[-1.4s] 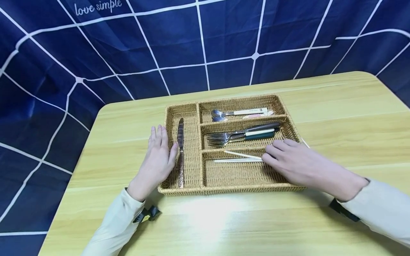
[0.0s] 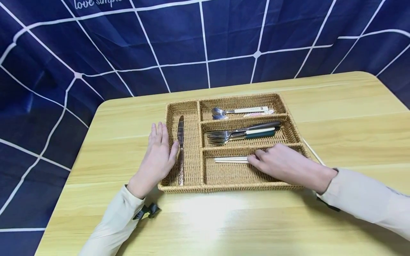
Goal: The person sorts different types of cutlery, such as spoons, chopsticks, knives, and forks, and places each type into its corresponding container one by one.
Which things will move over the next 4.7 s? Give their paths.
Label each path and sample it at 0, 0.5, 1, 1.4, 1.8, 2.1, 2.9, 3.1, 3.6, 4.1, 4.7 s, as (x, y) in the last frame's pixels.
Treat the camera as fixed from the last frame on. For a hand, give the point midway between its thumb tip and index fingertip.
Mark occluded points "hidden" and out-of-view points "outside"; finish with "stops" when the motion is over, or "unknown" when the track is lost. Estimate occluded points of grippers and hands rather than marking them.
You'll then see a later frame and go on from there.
white chopstick: (322, 163) (322, 163) (322, 163) (322, 163) (322, 163) (322, 163) (324, 165) (323, 164) (324, 154) (327, 142) (303, 142)
right hand: (270, 158) (284, 156) (322, 152) (336, 157) (333, 164) (332, 162) (326, 163) (326, 162) (332, 158) (335, 147) (314, 148)

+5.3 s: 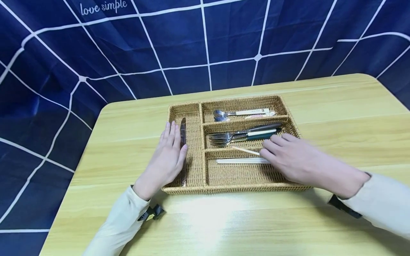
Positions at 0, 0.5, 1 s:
white chopstick: (261, 155) (250, 161) hidden
right hand: (277, 157) (266, 163) unknown

